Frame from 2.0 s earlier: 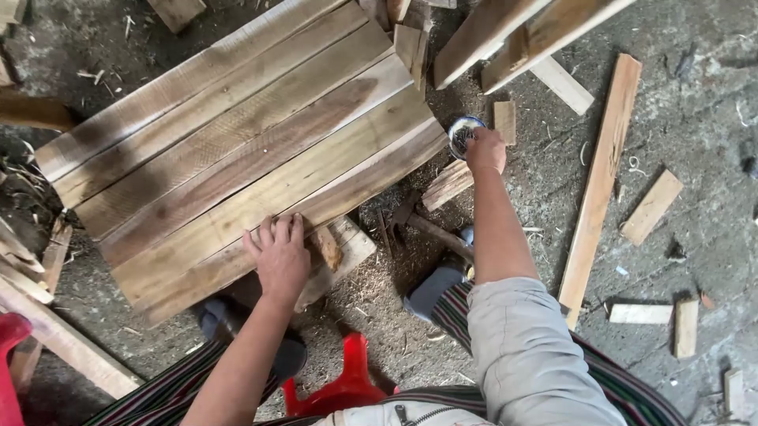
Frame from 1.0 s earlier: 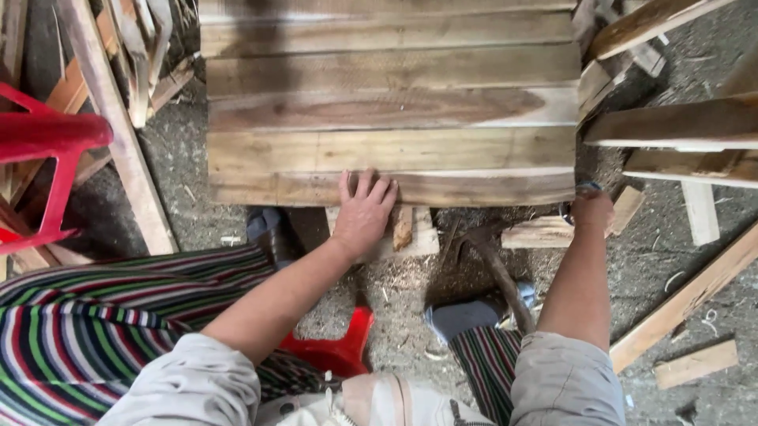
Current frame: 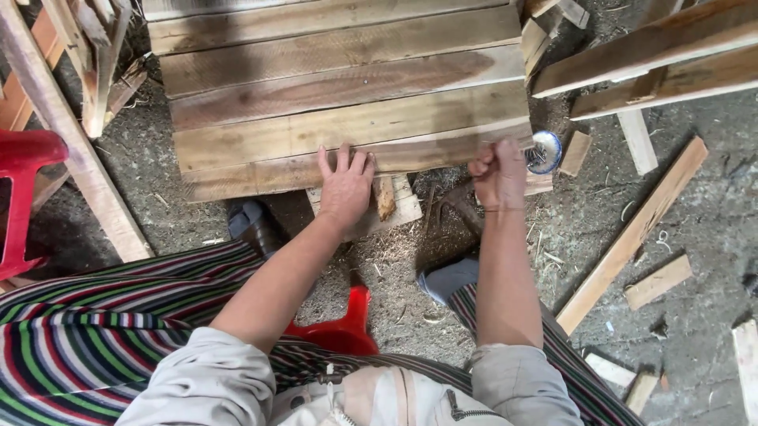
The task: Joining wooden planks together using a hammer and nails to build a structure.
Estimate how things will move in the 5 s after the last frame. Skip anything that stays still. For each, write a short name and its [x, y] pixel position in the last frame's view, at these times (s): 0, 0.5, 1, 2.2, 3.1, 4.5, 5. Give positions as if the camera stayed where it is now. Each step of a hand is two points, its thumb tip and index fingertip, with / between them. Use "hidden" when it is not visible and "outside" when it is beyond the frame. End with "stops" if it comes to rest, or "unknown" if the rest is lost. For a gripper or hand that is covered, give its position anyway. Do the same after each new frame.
claw hammer with wooden handle: [470, 218] [470, 218] [470, 218] [493, 238] [439, 200] [421, 202] [412, 200]
small metal nail: hidden [391, 157] [374, 152] hidden hidden hidden hidden
left hand: [362, 183]/[372, 161] [363, 179]/[373, 161] [374, 178]/[371, 156] [376, 159]/[376, 156] stops
right hand: [502, 139]/[503, 150] [390, 158]/[393, 154] [379, 156]/[382, 152] [470, 222]/[491, 212] [412, 207]/[434, 200] [403, 200]/[420, 197] [395, 200]/[415, 193]

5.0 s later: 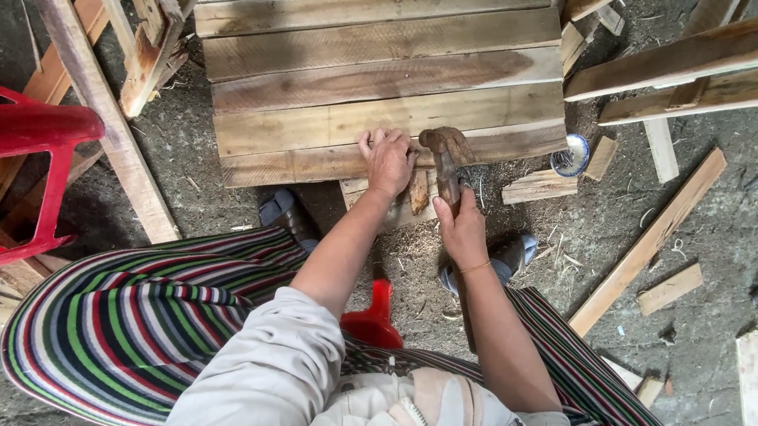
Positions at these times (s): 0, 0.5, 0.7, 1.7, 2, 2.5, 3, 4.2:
claw hammer with wooden handle: [451, 199] [453, 197] [446, 198] [451, 203] [468, 226] [459, 255] [440, 245] [554, 230]
left hand: [412, 157]/[412, 153] [415, 156]/[413, 153] [416, 157]/[414, 153] [413, 158]/[410, 151] [413, 203]/[400, 193] [416, 201]/[409, 191] stops
right hand: [435, 198]/[452, 193] [437, 199]/[455, 192] [430, 199]/[448, 194] [435, 199]/[448, 198] [459, 200]/[469, 204] [455, 222]/[472, 216] [430, 218]/[446, 215] [539, 237]/[557, 219]

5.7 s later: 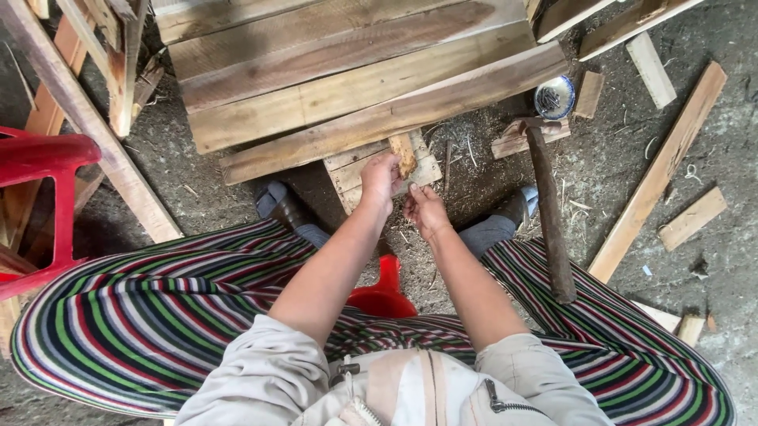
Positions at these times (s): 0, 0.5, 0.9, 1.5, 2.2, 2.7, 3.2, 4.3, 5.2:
long wooden plank with a pale streak: [393, 116] [393, 116] [393, 116] [393, 122] [393, 126] [384, 128] stops
small metal nail: hidden hidden [421, 201] [444, 176] [471, 148] [473, 153] hidden hidden hidden
pale square wooden support block: [381, 170] [377, 170] [389, 176] [394, 184] stops
left hand: [397, 158]/[392, 157] [404, 153]/[397, 150] [400, 160]/[392, 155] [252, 145]/[240, 147] [214, 149]/[211, 162] [203, 158]/[209, 161] [211, 153]/[204, 154] [212, 156]/[201, 157] [217, 158]/[212, 154]
right hand: [411, 183]/[410, 191] [409, 186]/[407, 194] [424, 197]/[421, 204] [460, 166]/[466, 171] [481, 152]/[480, 151] [482, 154]/[482, 153] [507, 110]/[504, 119] [494, 112]/[495, 114] [540, 196]/[549, 186]

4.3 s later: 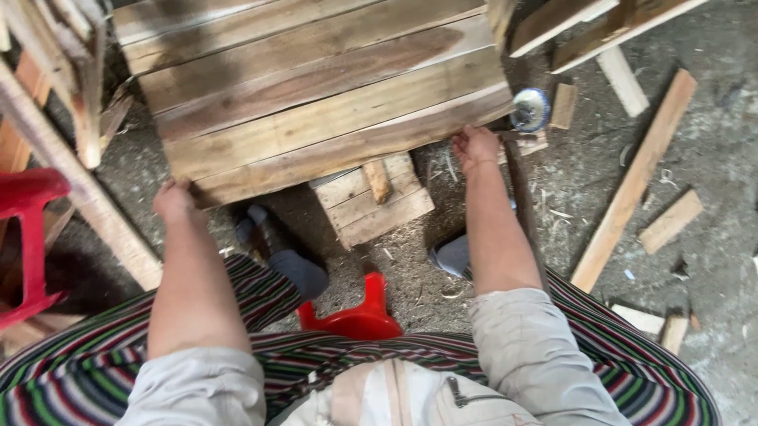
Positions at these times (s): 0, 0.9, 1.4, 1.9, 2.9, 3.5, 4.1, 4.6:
claw hammer with wooden handle: [521, 195] [515, 209] [418, 224] [393, 212] [420, 181] [408, 203] [402, 199] [398, 198]
long wooden plank with a pale streak: [355, 146] [350, 152] [342, 158] [341, 160] [354, 143] [354, 146] [352, 151] [342, 154]
left hand: [185, 178]/[174, 180] [188, 181]/[184, 178] [187, 187]/[180, 180] [185, 189]/[179, 181] [187, 186]/[184, 176] [193, 182]/[188, 171] [188, 173]/[181, 174] [298, 158]/[287, 143]
right hand: [467, 125]/[468, 127] [514, 209]/[523, 197] [420, 220]/[423, 202] [399, 215]/[415, 198] [414, 185]/[437, 169] [406, 208]/[427, 191] [399, 205]/[418, 192] [397, 202]/[413, 189]

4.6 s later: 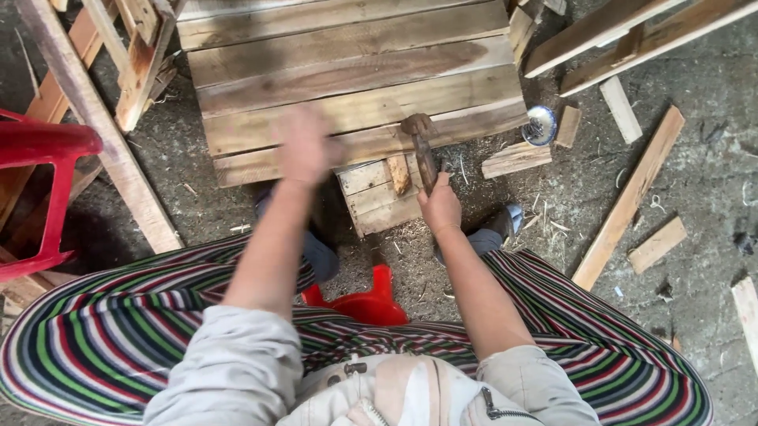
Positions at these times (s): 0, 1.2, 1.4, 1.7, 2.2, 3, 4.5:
claw hammer with wooden handle: [430, 180] [437, 177] [431, 183] [445, 175] [433, 181] [430, 187] [446, 200]
left hand: [337, 137]/[329, 122] [377, 158]/[377, 129] [379, 158]/[379, 131] [377, 157]/[379, 130] [358, 147]/[348, 120] [226, 148]/[226, 147] [220, 146]/[213, 148]
right hand: [419, 191]/[435, 182] [421, 189]/[442, 175] [418, 192]/[437, 181] [428, 181]/[454, 171] [419, 197]/[441, 187] [419, 196]/[438, 188] [432, 187]/[450, 185]

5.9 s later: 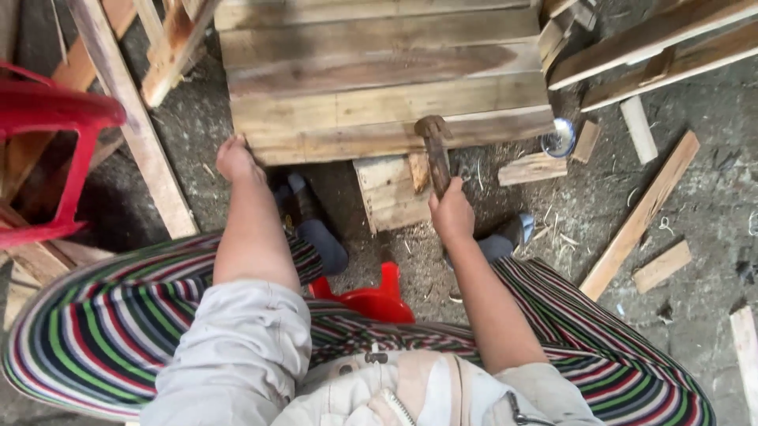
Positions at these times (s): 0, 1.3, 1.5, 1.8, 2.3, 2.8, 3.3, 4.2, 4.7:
claw hammer with wooden handle: [442, 187] [467, 187] [472, 176] [472, 176] [472, 176] [472, 176] [472, 176] [468, 178] [457, 169]
left hand: [242, 132]/[235, 133] [237, 137]/[230, 138] [238, 137]/[232, 137] [240, 136]/[235, 136] [243, 133]/[238, 133] [272, 114]/[267, 105] [410, 131]/[407, 130] stops
right hand: [430, 194]/[450, 186] [458, 176]/[485, 163] [435, 143]/[444, 125] [424, 134]/[430, 125] [413, 129]/[420, 126] [410, 132]/[418, 131] [408, 131]/[413, 129] [458, 158]/[479, 148] [439, 152]/[454, 156]

